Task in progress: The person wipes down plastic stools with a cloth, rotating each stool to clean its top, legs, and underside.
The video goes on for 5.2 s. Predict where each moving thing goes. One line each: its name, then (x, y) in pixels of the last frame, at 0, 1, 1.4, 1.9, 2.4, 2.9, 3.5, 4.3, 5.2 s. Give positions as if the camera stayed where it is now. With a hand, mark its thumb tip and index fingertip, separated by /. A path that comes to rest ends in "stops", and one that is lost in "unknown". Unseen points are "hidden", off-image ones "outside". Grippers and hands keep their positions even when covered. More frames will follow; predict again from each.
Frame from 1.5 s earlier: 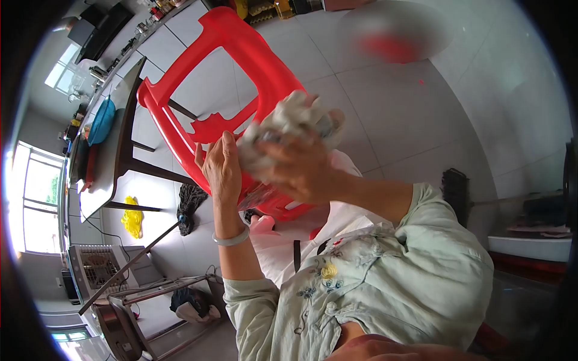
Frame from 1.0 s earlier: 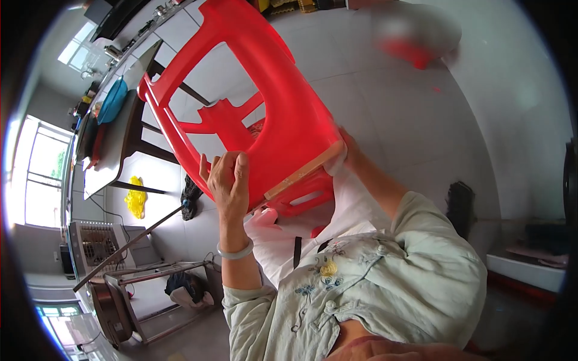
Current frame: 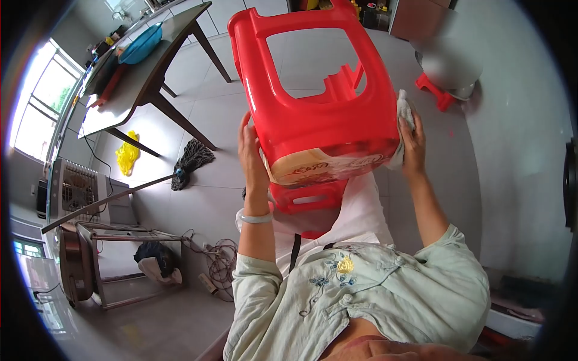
red plastic stool: (316, 97) (286, 98) (291, 101) (308, 92) (304, 99) (303, 99) (306, 103) (308, 88) (320, 83)
whitish cleaning cloth: (402, 125) (247, 43) (250, 42) (301, 124) (344, 94) (275, 117) (365, 91) (367, 87) (356, 7)
left hand: (250, 127)/(254, 114) (249, 129)/(248, 111) (252, 124)/(252, 108) (251, 128)/(255, 111) (245, 128)/(251, 112) (253, 129)/(257, 113) (251, 125)/(254, 108) (341, 125)/(325, 127) (346, 133)/(334, 127)
right hand: (405, 118)/(405, 103) (224, 62)/(226, 57) (232, 57)/(232, 48) (317, 153)/(297, 143) (349, 120)/(336, 111) (269, 148)/(259, 139) (383, 123)/(372, 115) (379, 109)/(367, 99) (351, 9)/(352, 2)

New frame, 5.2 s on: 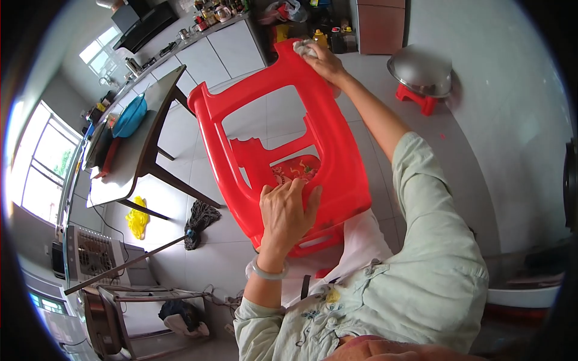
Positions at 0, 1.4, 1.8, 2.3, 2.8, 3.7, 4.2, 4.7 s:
red plastic stool: (282, 149) (280, 156) (291, 154) (289, 151) (282, 157) (284, 159) (282, 159) (291, 156)
whitish cleaning cloth: (307, 51) (276, 70) (308, 69) (327, 90) (272, 101) (295, 86) (253, 106) (318, 96)
left hand: (315, 189)/(303, 186) (320, 179)/(306, 182) (326, 173)/(313, 175) (323, 173)/(307, 176) (317, 174)/(301, 181) (319, 172)/(303, 178) (316, 174)/(301, 179) (322, 170)/(306, 175)
right hand: (302, 55)/(302, 46) (271, 86)/(263, 74) (307, 66)/(312, 60) (328, 91)/(322, 83) (272, 109)/(262, 107) (295, 88)/(287, 88) (249, 109)/(244, 111) (329, 85)/(321, 84)

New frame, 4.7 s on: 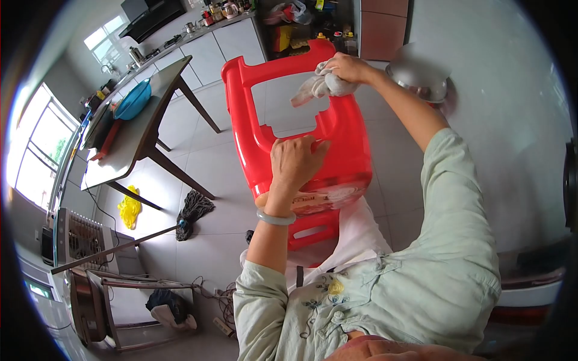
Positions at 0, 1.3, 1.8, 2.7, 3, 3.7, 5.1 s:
red plastic stool: (298, 131) (293, 126) (284, 139) (269, 143) stops
whitish cleaning cloth: (323, 84) (376, 168) (360, 157) (217, 95) (225, 100) (242, 95) (261, 94)
left hand: (327, 144)/(310, 150) (271, 158)/(263, 179) (239, 196)/(255, 187) (249, 168)/(224, 158) stops
right hand: (334, 75)/(326, 74) (371, 151)/(359, 149) (370, 142)/(365, 127) (216, 88)/(198, 83) (230, 102)/(219, 102) (232, 87)/(224, 83) (242, 79)/(230, 73)

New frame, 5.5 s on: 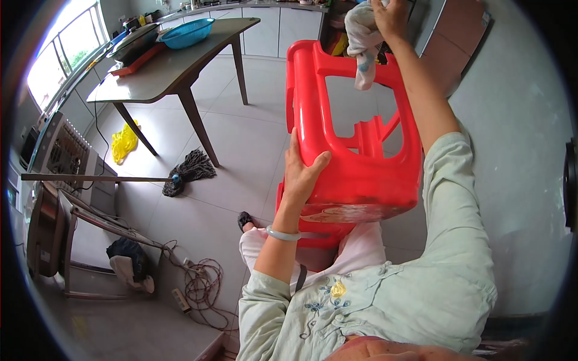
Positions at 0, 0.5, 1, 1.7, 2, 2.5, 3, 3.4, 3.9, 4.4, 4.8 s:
red plastic stool: (354, 135) (350, 134) (345, 136) (358, 139) (359, 139) (367, 134) (364, 131) (365, 134) stops
whitish cleaning cloth: (363, 38) (329, 55) (325, 58) (334, 90) (370, 22) (375, 66) (421, 60) (394, 64) (417, 135) (405, 99) (411, 128)
left hand: (328, 153)/(295, 129) (328, 154)/(295, 129) (331, 153)/(297, 129) (328, 152)/(307, 132) (326, 153)/(304, 134) (333, 151)/(311, 133) (323, 154)/(303, 136) (326, 150)/(307, 133) stops
right hand: (368, 2)/outside (298, 70)/(292, 67) (292, 78)/(288, 77) (321, 80)/(311, 75) (362, 19)/(354, 6) (374, 69)/(372, 60) (421, 62)/(424, 53) (392, 73)/(389, 69) (413, 159)/(414, 147) (408, 112)/(404, 104) (412, 146)/(410, 139)

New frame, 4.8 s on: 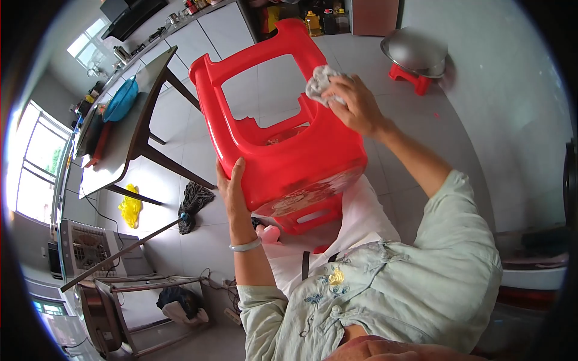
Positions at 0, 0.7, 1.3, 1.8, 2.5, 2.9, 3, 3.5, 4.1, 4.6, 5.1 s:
red plastic stool: (280, 122) (267, 123) (255, 134) (256, 135) (248, 138) (247, 138) (245, 138) (246, 137) (260, 135) (270, 124) (274, 125)
whitish cleaning cloth: (322, 85) (245, 156) (213, 89) (221, 71) (196, 87) (211, 103) (209, 107) (204, 92) (208, 164) (283, 158) (358, 106)
left hand: (240, 159)/(228, 149) (214, 178)/(226, 159) (243, 161)/(222, 153) (246, 161)/(225, 156) (242, 165)/(222, 157) (244, 164)/(222, 158) (243, 165)/(222, 158) (246, 163)/(222, 158) (241, 169)/(232, 155) (235, 159)/(228, 149) (230, 165)/(224, 155)
right hand: (333, 104)/(328, 97) (247, 192)/(230, 190) (196, 130)/(193, 130) (188, 90)/(189, 83) (183, 90)/(186, 80) (192, 106)/(195, 98) (190, 108)/(192, 99) (190, 108)/(192, 104) (210, 172)/(208, 156) (285, 188)/(270, 175) (362, 111)/(357, 98)

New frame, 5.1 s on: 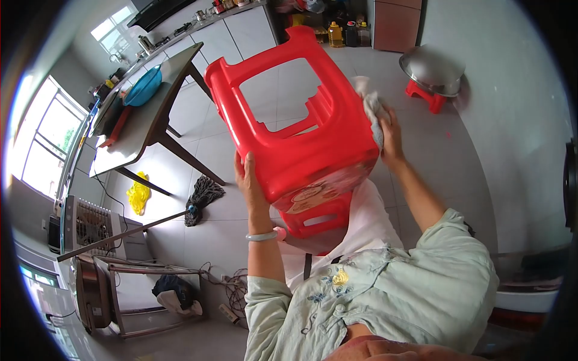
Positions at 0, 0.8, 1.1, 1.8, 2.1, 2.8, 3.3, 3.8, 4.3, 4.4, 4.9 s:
red plastic stool: (294, 122) (296, 116) (290, 125) (284, 130) (278, 131) (285, 129) (289, 132) (290, 135) (290, 133) (292, 132) (289, 123)
whitish cleaning cloth: (372, 113) (317, 109) (286, 149) (228, 144) (208, 83) (304, 38) (355, 116) (326, 177) (376, 138) (379, 152) (339, 152)
left hand: (248, 154)/(243, 145) (251, 187)/(265, 176) (249, 187)/(258, 178) (253, 171)/(238, 158) (247, 174)/(234, 161) (245, 175)/(236, 163) (250, 172)/(240, 159) (249, 177)/(237, 163) (259, 174)/(244, 163) (256, 176)/(243, 165) (261, 168)/(247, 158)
right hand: (375, 117)/(371, 105) (309, 113)/(295, 92) (284, 152)/(271, 132) (222, 157)/(216, 148) (210, 96)/(208, 84) (297, 42)/(296, 35) (355, 133)/(349, 119) (312, 218)/(302, 213) (377, 129)/(374, 123) (377, 126)/(371, 121) (319, 193)/(311, 187)

